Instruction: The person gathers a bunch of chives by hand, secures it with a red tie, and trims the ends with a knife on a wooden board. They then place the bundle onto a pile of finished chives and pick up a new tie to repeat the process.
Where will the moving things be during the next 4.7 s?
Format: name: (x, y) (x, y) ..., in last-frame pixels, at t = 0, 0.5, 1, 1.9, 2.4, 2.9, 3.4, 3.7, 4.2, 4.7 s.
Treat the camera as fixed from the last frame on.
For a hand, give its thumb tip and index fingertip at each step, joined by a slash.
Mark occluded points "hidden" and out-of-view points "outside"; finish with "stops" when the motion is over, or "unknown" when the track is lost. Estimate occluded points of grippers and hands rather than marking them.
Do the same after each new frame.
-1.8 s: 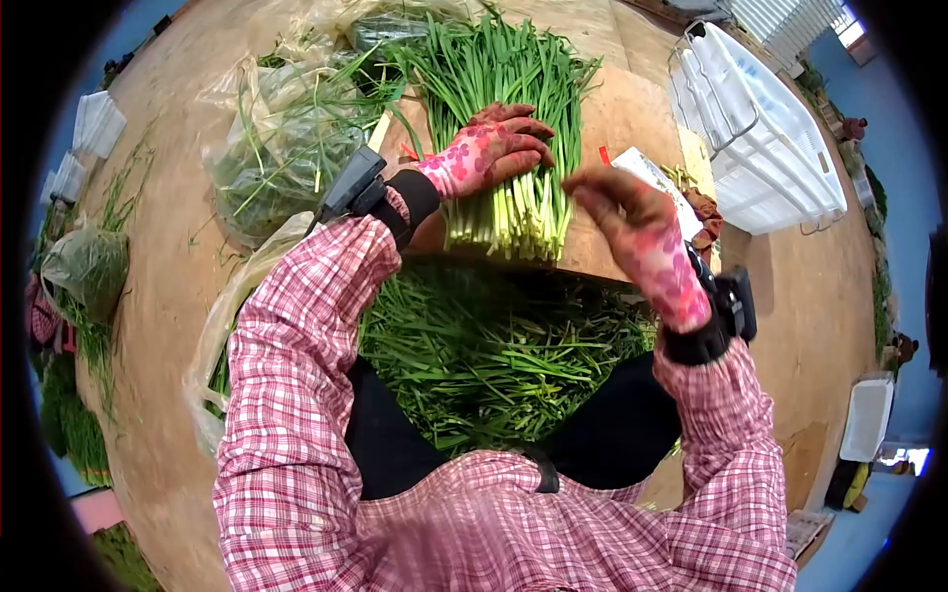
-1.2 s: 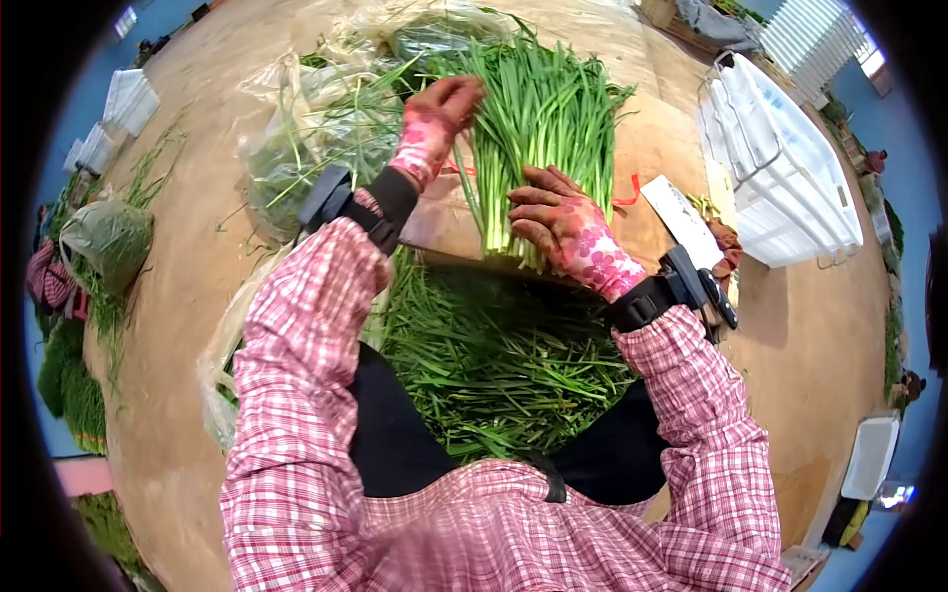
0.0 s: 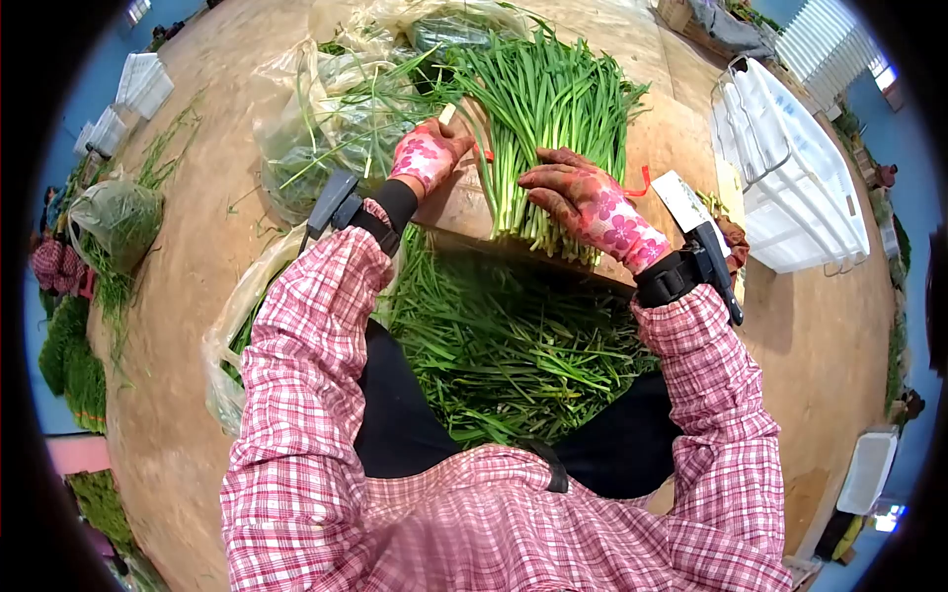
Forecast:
bunch of green chives: (551, 136) (553, 132) (549, 128) (549, 134) (559, 127) (562, 137) (558, 124) (503, 148) (481, 148) (477, 136)
red plastic tie: (640, 186) (640, 186) (640, 186) (640, 186) (480, 157) (632, 194) (589, 131) (596, 153) (603, 171) (600, 175)
left hand: (471, 135)/(446, 134) (483, 168)/(465, 162) (441, 283)/(437, 271) (461, 235)/(470, 226) (473, 151)/(478, 152) (499, 144)/(497, 142) (576, 161)/(568, 159) (597, 185)/(595, 182) (601, 169)/(601, 168) (597, 159)/(592, 154)
right hand: (532, 199)/(527, 186) (498, 206)/(498, 197) (497, 203)/(499, 199) (502, 202)/(498, 202) (509, 208)/(505, 204) (635, 188)/(652, 183) (599, 122)/(597, 127) (595, 138)/(603, 137) (611, 172)/(613, 169) (602, 179)/(602, 176)

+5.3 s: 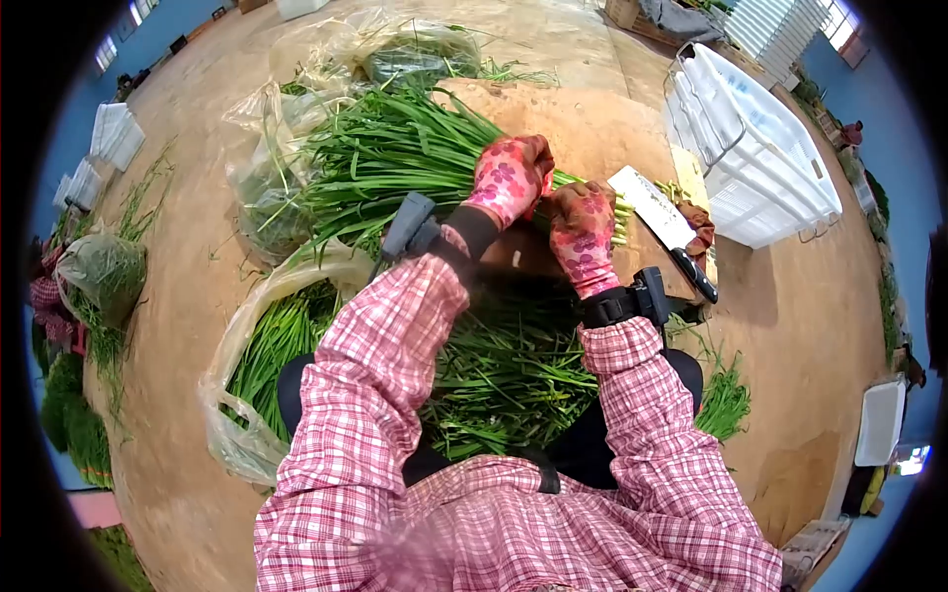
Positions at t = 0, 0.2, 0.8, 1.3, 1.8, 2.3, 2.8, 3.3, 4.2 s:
left hand: (549, 161)/(541, 158) (554, 170)/(545, 168) (542, 193)/(546, 175) (538, 187)/(529, 154) (537, 166)/(533, 167) (533, 177)/(532, 184) (531, 186)/(530, 193) (532, 197)/(527, 198) (539, 190)/(537, 173)
right hand: (554, 207)/(551, 203) (554, 210)/(548, 205) (571, 181)/(573, 172) (540, 166)/(543, 169) (543, 166)/(544, 171) (563, 162)/(564, 165) (541, 179)/(544, 178) (542, 177)/(544, 176) (540, 195)/(544, 190)

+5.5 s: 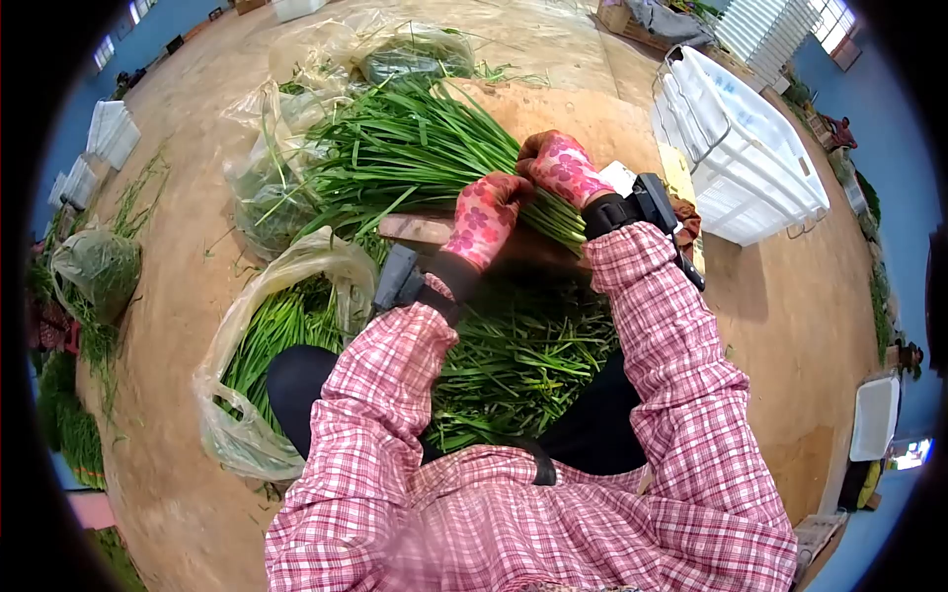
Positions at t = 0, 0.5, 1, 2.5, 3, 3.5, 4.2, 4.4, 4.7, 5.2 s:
bunch of green chives: (437, 160) (444, 163) (443, 158) (473, 169) (457, 170) (440, 180) (436, 187) (435, 185) (437, 184) (454, 175)
cleaver with black handle: (625, 184) (625, 184) hidden (653, 208) (660, 193) (611, 198) (594, 192) (581, 172) (582, 173) (621, 199)
left hand: (522, 200)/(527, 189) (533, 180)/(535, 166) (538, 188)/(533, 184) (543, 209)/(565, 150) (553, 211)/(555, 167) (551, 218)/(550, 178) (550, 197)/(552, 183) (552, 199)/(552, 183) (553, 189)/(550, 186) (556, 216)/(553, 180)
right hand: (522, 167)/(525, 164) (534, 149)/(532, 143) (532, 169)/(519, 164) (670, 247)/(672, 224) (650, 238)/(656, 233) (616, 247)/(620, 245) (606, 217)/(606, 232) (583, 215)/(589, 228) (589, 222)/(591, 229) (613, 232)/(617, 252)

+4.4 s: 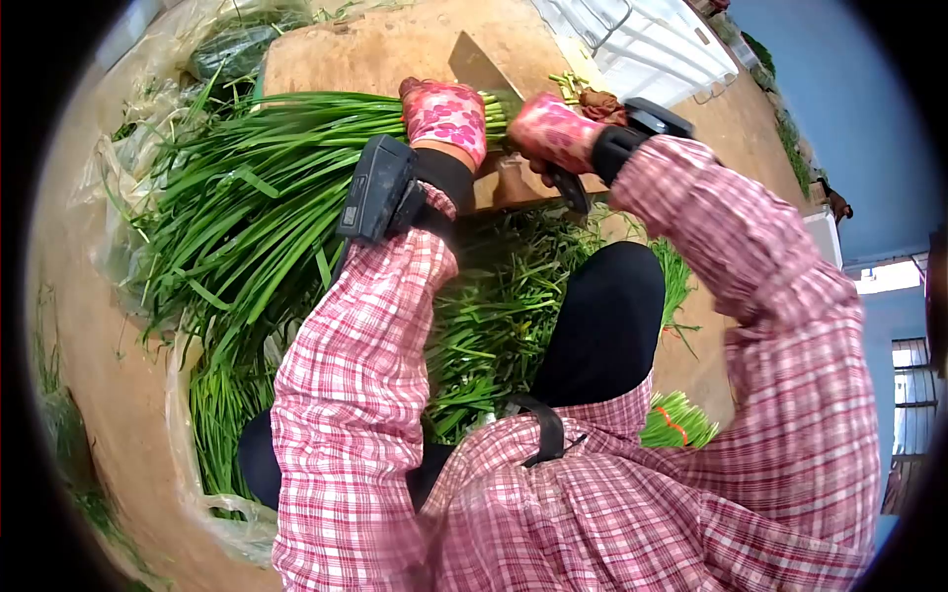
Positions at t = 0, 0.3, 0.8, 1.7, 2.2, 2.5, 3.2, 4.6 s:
bunch of green chives: (311, 166) (314, 164) (333, 147) (350, 138) (357, 148) (343, 133) (494, 385) (382, 392)
red plastic tie: hidden hidden hidden hidden hidden hidden (484, 181) (239, 317)
cleaver with black handle: (501, 92) (505, 93) (590, 118) (568, 73) (580, 63) (547, 66) hidden (692, 219)
pile of cut chive ends: hidden hidden (535, 143) (534, 117) (548, 130) stops
left hand: (462, 132)/(456, 112) (461, 119)/(455, 117) (474, 151)/(459, 109) (445, 170)/(444, 89) (435, 176)/(459, 109) (436, 144)/(440, 81) (484, 41)/outside (152, 392)/(160, 300)
right hand: (512, 142)/(524, 156) (523, 149)/(528, 157) (558, 155)/(567, 176) (565, 97)/(564, 99) (527, 88)/(514, 82) (539, 74)/(530, 64) unknown

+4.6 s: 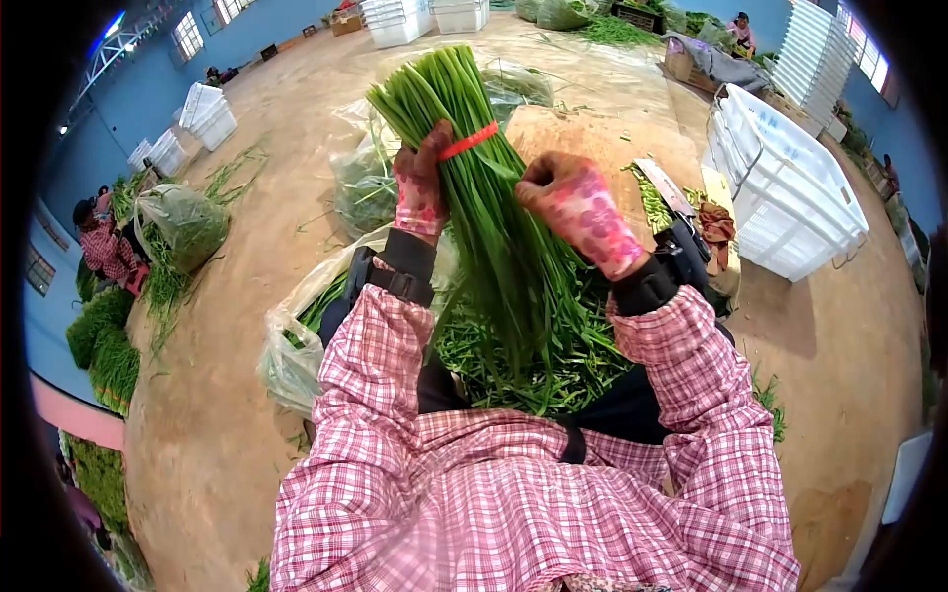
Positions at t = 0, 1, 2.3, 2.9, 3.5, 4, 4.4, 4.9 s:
bunch of green chives: (489, 215) (483, 245) (490, 269) (551, 211) (518, 240) (544, 266) (526, 270) (521, 244)
red plastic tie: (470, 142) (455, 172) (484, 219) (578, 130) (530, 164) (552, 211) (531, 211) (524, 178)
left hand: (439, 127)/(448, 127) (414, 157)/(449, 146) (460, 195)/(476, 176) (495, 109)/(487, 89) (522, 162)/(517, 156) (572, 211)/(540, 170) (544, 216)/(514, 176) (536, 185)/(511, 149)
right hand: (521, 186)/(531, 185) (526, 208)/(529, 199) (645, 111)/(623, 109) (614, 136)/(576, 134) (545, 275)/(544, 246) (531, 130)/(529, 95) (611, 178)/(630, 159) (576, 198)/(581, 168)

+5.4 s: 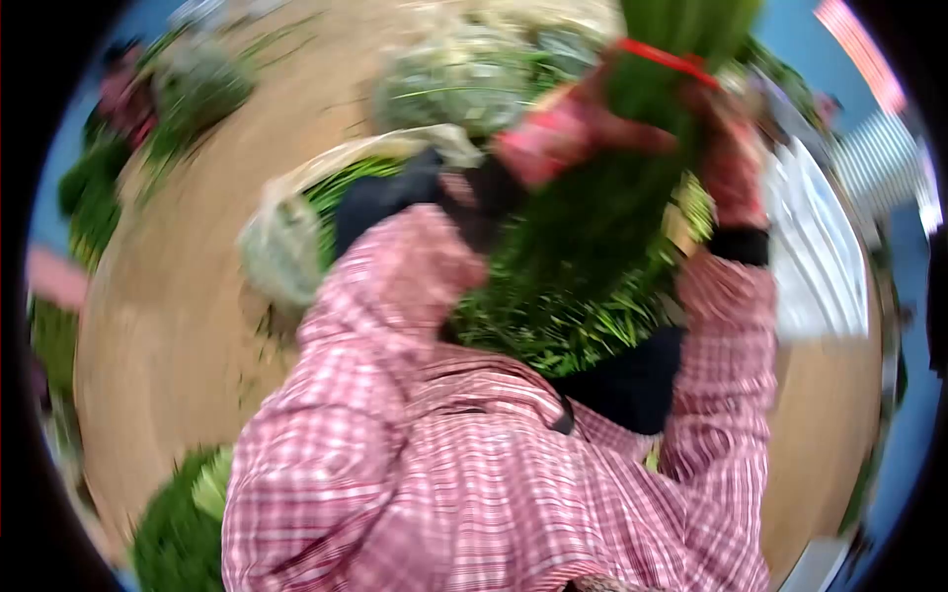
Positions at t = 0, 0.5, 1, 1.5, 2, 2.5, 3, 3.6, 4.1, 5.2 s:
bunch of green chives: (630, 155) (551, 174) (181, 533) (323, 502) (324, 504) (319, 503) (319, 503) hidden hidden hidden
red plastic tie: (667, 62) (404, 307) (305, 425) (275, 465) (278, 471) (275, 469) (275, 469) hidden hidden hidden
left hand: (675, 148)/(670, 77) (520, 152)/(494, 110) (107, 468)/(110, 442) (295, 494)/(266, 493) (294, 501)/(257, 503) (291, 482)/(257, 472) (420, 512)/(414, 496) (308, 394)/(305, 394) (361, 54)/(356, 52) (512, 137)/(499, 130)
right hand: (698, 94)/(685, 77) (628, 210)/(624, 195) (583, 240)/(576, 234) (604, 250)/(599, 248) (604, 259)/(599, 254) (589, 269)/(584, 260) (600, 265)/(593, 256) (708, 420)/(703, 421) (616, 449)/(614, 453) (647, 454)/(644, 456)

